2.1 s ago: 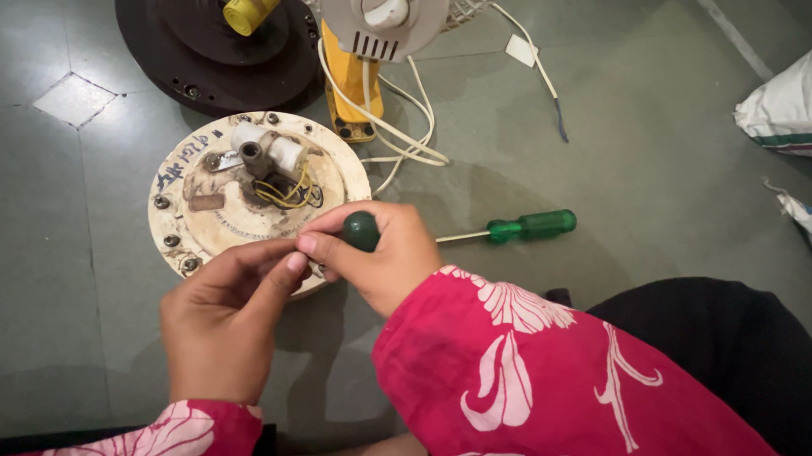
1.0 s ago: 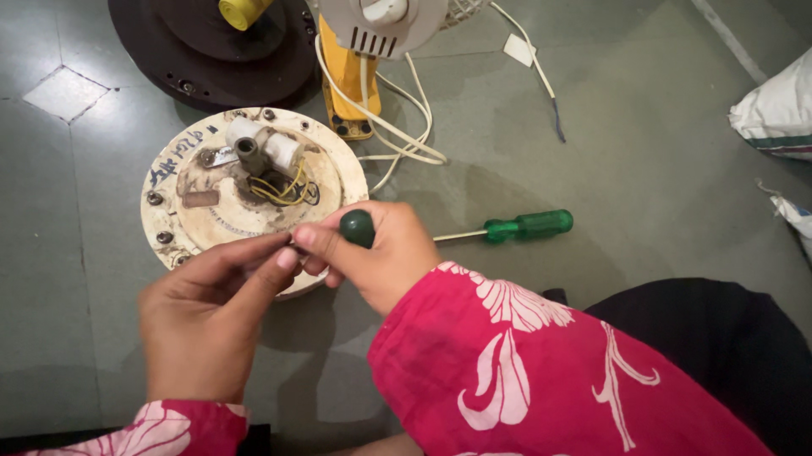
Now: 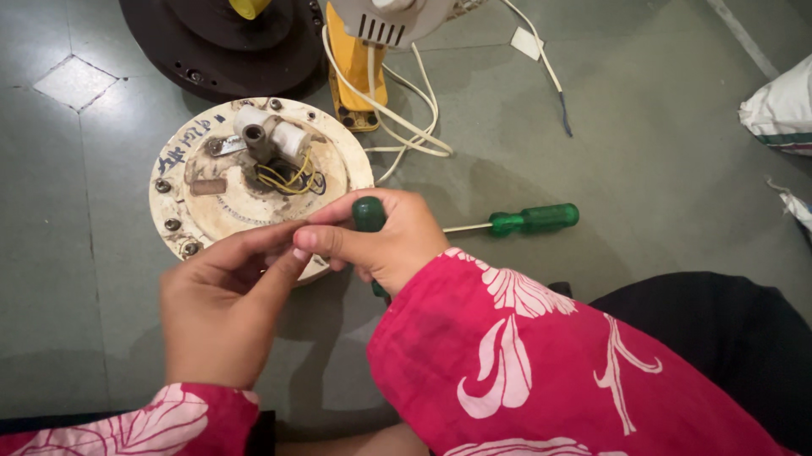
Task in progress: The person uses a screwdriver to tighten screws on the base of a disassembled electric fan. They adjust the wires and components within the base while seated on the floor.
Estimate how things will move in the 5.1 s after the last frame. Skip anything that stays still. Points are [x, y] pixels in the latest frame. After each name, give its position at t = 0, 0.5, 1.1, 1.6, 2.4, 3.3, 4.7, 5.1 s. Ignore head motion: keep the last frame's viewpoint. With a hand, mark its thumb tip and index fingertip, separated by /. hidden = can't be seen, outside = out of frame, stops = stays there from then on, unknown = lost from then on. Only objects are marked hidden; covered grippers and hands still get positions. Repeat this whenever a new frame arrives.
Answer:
dark green-handled screwdriver: [374, 251] [419, 229] [411, 237] [404, 241] [422, 228] [384, 250] [405, 237] [416, 236]
small metal screw: hidden hidden hidden hidden hidden hidden [338, 232] [359, 228]
left hand: [300, 249]/[298, 227] [311, 287]/[308, 253] [308, 278]/[313, 268] [273, 272]/[243, 258] [319, 275]/[311, 272] [312, 257]/[311, 248] [313, 265]/[307, 246] [318, 283]/[318, 259]
right hand: [307, 237]/[312, 228] [375, 178]/[373, 183] [363, 195]/[365, 201] [357, 204]/[358, 210] [377, 198]/[381, 203] [326, 237]/[326, 238] [356, 239]/[347, 223] [369, 239]/[364, 231]

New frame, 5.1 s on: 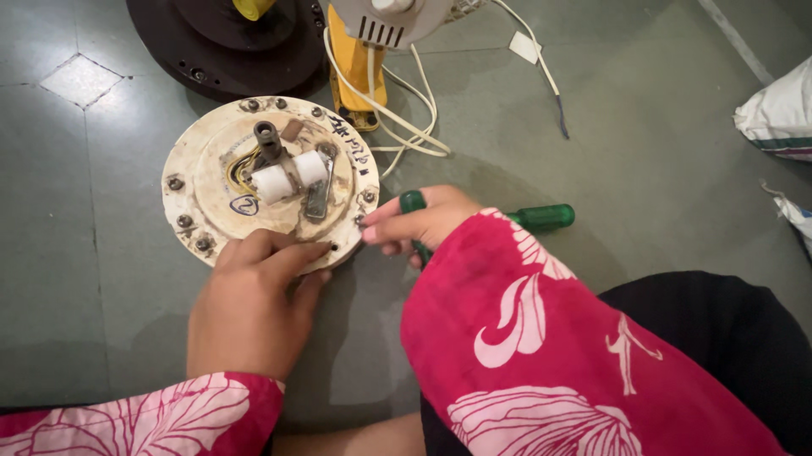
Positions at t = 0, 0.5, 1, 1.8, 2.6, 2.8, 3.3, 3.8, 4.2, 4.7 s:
dark green-handled screwdriver: [417, 232] [376, 222] [367, 227] [373, 229] [375, 224] [376, 219] [374, 221] [376, 222] [368, 222] [349, 231]
small metal screw: [360, 223] [329, 245] [325, 246] [317, 248] [318, 245] [323, 241] hidden hidden hidden hidden
left hand: [320, 277]/[320, 253] [316, 277]/[313, 249] [319, 272]/[310, 244] [317, 262]/[304, 259] [317, 260]/[305, 252] [325, 257]/[315, 249] [332, 260]/[322, 251] [335, 259]/[327, 247] stops
right hand: [370, 234]/[365, 226] [339, 254]/[338, 246] [325, 249]/[322, 250] [330, 243]/[322, 238] [331, 251]/[328, 240] [328, 245]/[323, 235] [339, 243]/[338, 231] [345, 247]/[345, 230] [345, 246]/[342, 234] [339, 246]/[336, 239]

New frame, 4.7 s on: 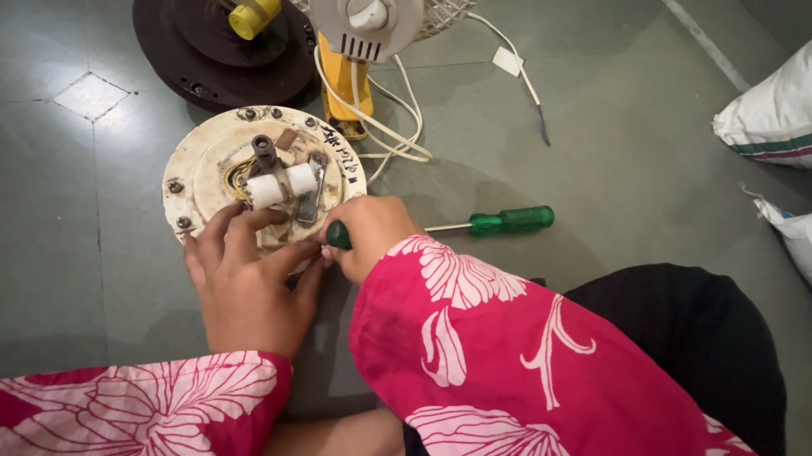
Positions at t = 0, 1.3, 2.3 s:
dark green-handled screwdriver: [337, 236] [351, 219] [338, 228]
right hand: [327, 250]/[325, 243] [312, 244]/[328, 239] [324, 240]/[324, 233]

